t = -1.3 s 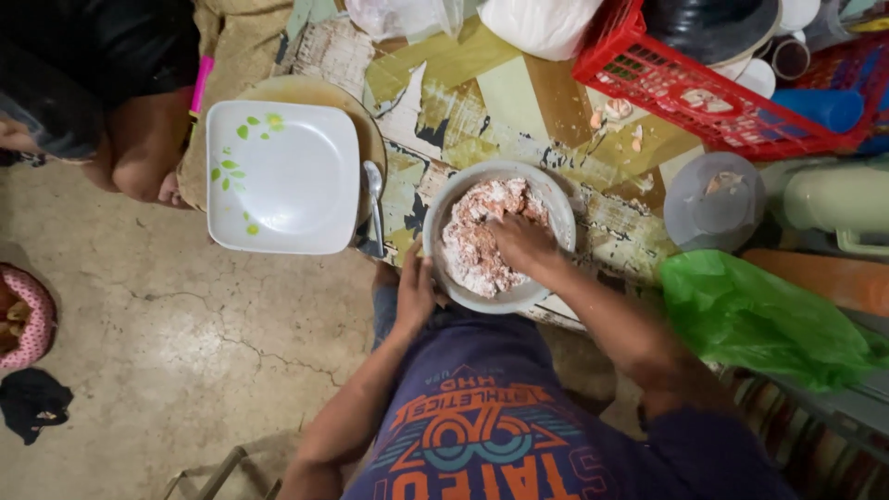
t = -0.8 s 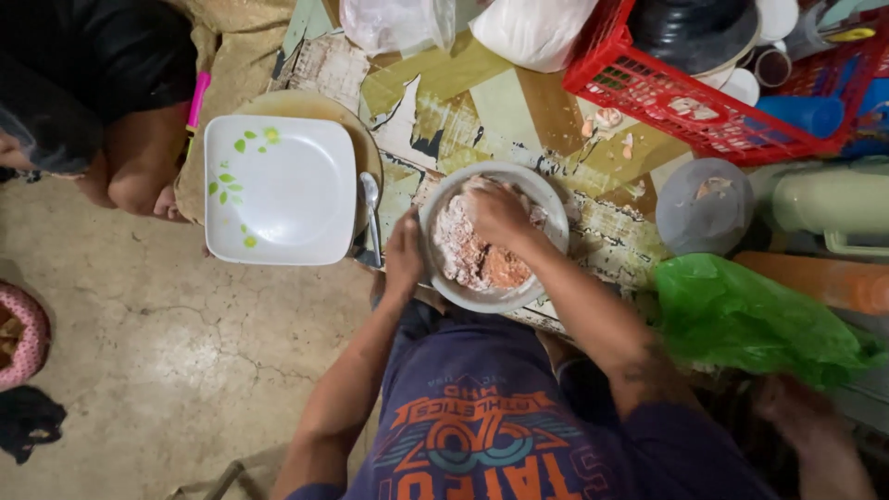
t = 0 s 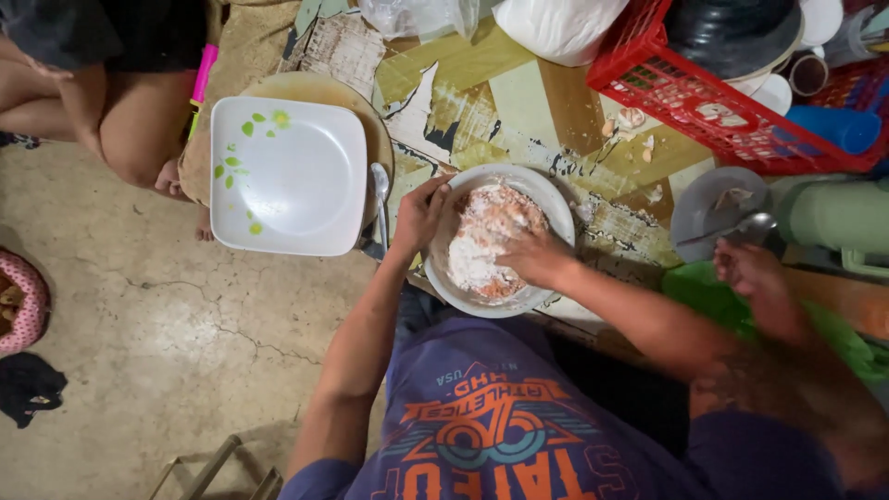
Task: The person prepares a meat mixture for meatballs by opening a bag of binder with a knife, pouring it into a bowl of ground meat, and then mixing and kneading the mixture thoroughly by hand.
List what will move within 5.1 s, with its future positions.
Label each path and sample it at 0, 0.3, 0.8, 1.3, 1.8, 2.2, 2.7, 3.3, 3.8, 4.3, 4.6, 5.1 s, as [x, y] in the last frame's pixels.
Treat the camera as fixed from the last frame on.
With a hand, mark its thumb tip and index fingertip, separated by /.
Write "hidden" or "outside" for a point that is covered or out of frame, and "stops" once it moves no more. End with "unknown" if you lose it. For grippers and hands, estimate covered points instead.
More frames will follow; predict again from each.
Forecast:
round grey mixing bowl: [499, 240] [498, 239] [496, 237] [500, 235] [498, 233] [499, 234] [506, 234] [504, 232] [505, 233] [506, 228] [515, 218] [520, 230]
floured ground meat mixture: [495, 240] [494, 238] [491, 234] [497, 233] [495, 232] [497, 233] [502, 231] [504, 228] [504, 233] [504, 228] [512, 218] [527, 228]
left hand: [447, 188]/[456, 175] [442, 193]/[448, 188] [419, 245]/[426, 236] [423, 220]/[432, 210] [422, 219]/[429, 208] [423, 216]/[429, 205] [438, 197]/[444, 193] [427, 233]/[433, 220] [427, 233]/[434, 223] [429, 230]/[431, 237] [477, 278]/[479, 280] [447, 202]/[452, 205]
right hand: [519, 258]/[495, 263] [498, 231]/[474, 234] [497, 250]/[490, 234] [451, 218]/[454, 216] [496, 259]/[478, 260] [495, 232]/[475, 238] [507, 255]/[497, 223] [461, 233]/[465, 232] [505, 261]/[490, 264] [488, 225]/[471, 220] [498, 229]/[486, 226] [498, 280]/[514, 263]

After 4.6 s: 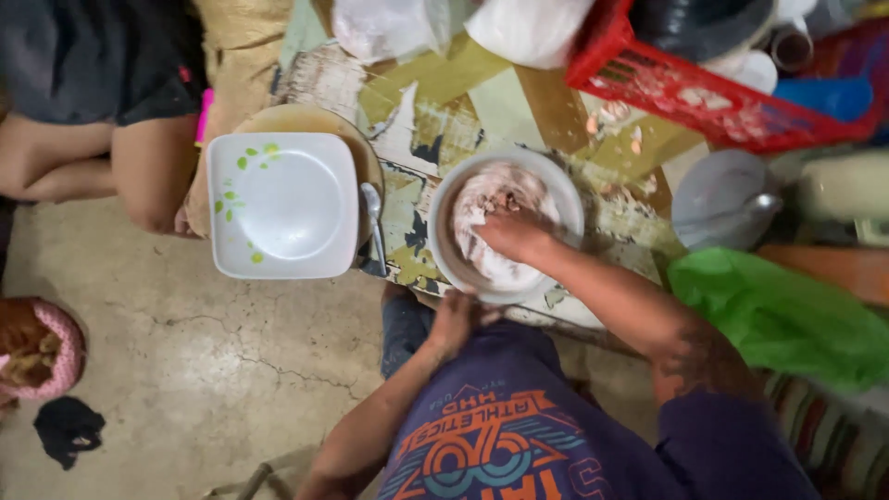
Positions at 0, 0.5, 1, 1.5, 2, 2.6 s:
round grey mixing bowl: [506, 225] [511, 237] [544, 242] [548, 241] [545, 233] [544, 235]
floured ground meat mixture: [504, 225] [517, 233] [547, 239] [541, 236] [529, 231] [530, 236]
left hand: [473, 288]/[477, 290] [436, 216]/[442, 218] [480, 293]/[476, 281] [478, 239]/[478, 216] [471, 233]/[468, 212] [467, 232]/[467, 212]
right hand: [491, 237]/[480, 236] [492, 288]/[508, 269] [519, 281]/[533, 270] [578, 223]/[582, 234] [528, 186]/[540, 196] [530, 275]/[519, 260]

